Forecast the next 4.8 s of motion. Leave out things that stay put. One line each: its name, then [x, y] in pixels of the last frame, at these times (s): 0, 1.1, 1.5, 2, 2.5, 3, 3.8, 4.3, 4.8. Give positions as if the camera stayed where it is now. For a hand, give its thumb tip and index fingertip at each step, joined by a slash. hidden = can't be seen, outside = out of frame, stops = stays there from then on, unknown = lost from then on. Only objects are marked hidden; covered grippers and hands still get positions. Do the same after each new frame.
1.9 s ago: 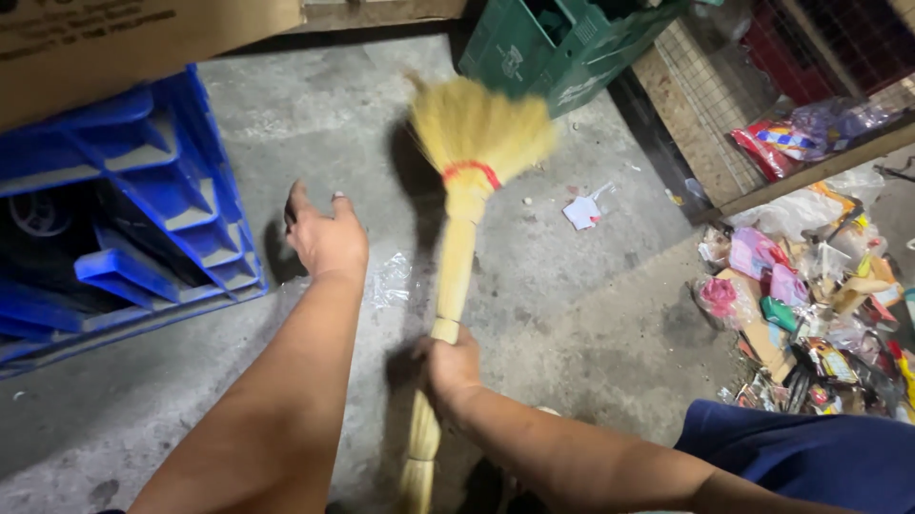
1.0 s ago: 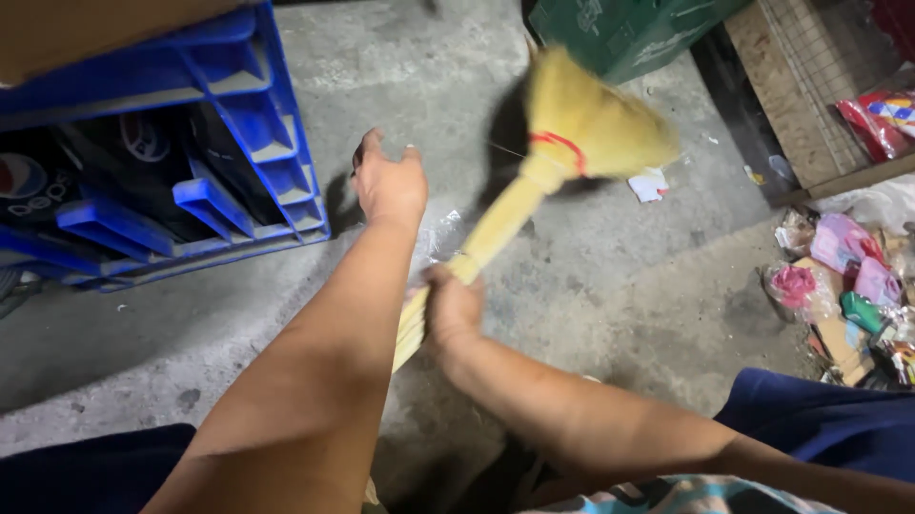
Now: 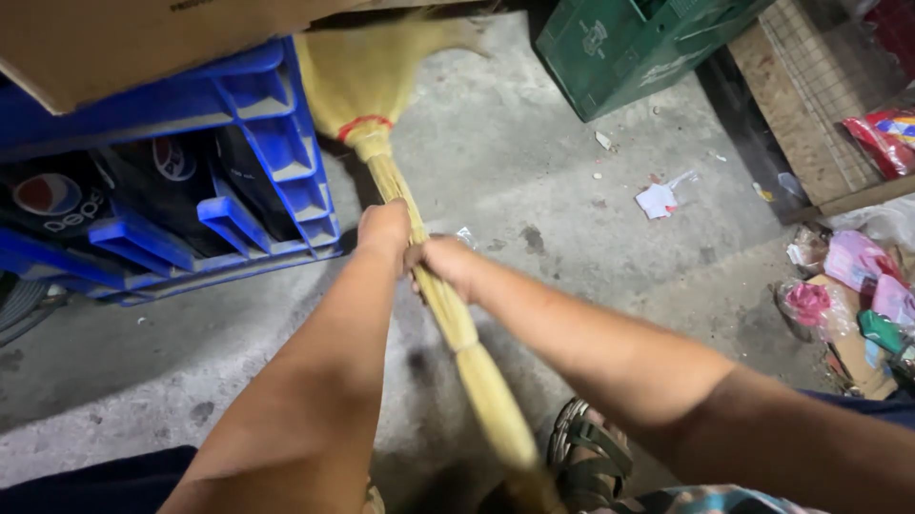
yellow grass broom: [400, 203] [538, 239] [459, 118] [509, 88] [497, 127] [550, 244] [462, 140] [580, 258] [763, 176]
left hand: [409, 202]/[411, 213] [462, 210]/[453, 212] [448, 142]/[458, 158] [452, 143]/[451, 148] [455, 142]/[454, 147] [483, 177]/[471, 174] [462, 161]/[445, 152] [420, 160]/[402, 151] [410, 145]/[387, 134]
right hand: [405, 258]/[406, 259] [484, 257]/[481, 261] [417, 214]/[432, 197] [474, 129]/[503, 109] [466, 210]/[502, 168] [511, 266]/[509, 275] [437, 212]/[437, 200] [707, 280]/[718, 283] [850, 277]/[857, 279]

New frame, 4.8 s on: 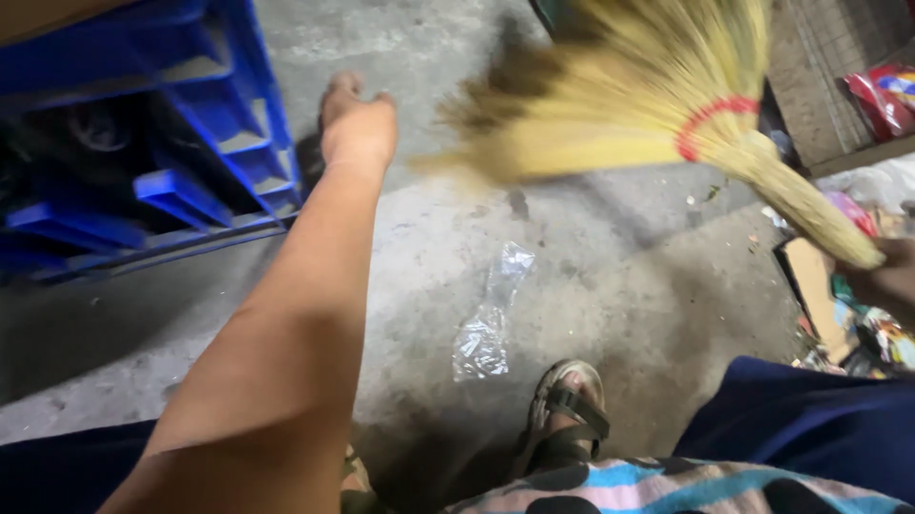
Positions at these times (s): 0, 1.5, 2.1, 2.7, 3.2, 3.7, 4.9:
yellow grass broom: [751, 160] [590, 226] [613, 182] [630, 195] [510, 154] [444, 107] [422, 73]
left hand: [382, 97]/[355, 81] [443, 123]/[410, 98] [453, 127]/[428, 103] [462, 129]/[440, 104] [472, 148]/[453, 137] [456, 126]/[437, 133] [398, 94]/[398, 105]
right hand: [820, 270]/[826, 272] [584, 215]/[579, 221] [585, 182]/[607, 180] [609, 187]/[631, 187] [464, 194]/[516, 163] [397, 204]/[463, 141] [379, 159]/[392, 160]

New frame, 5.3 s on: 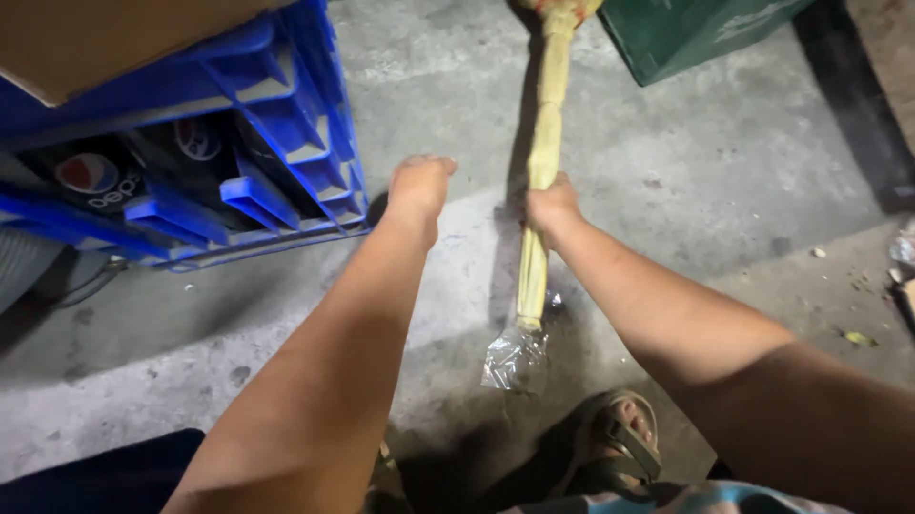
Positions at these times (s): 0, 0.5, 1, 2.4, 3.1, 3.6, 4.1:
yellow grass broom: [552, 86] [462, 45] [578, 94] [881, 289] [868, 460] outside outside
left hand: [453, 162]/[447, 159] [438, 184]/[435, 180] [447, 207]/[438, 199] [590, 309]/[574, 293] [700, 422]/[667, 395] outside/[883, 444] outside
right hand: [525, 183]/[534, 177] [506, 125]/[514, 116] [628, 197]/[643, 173] outside outside outside outside

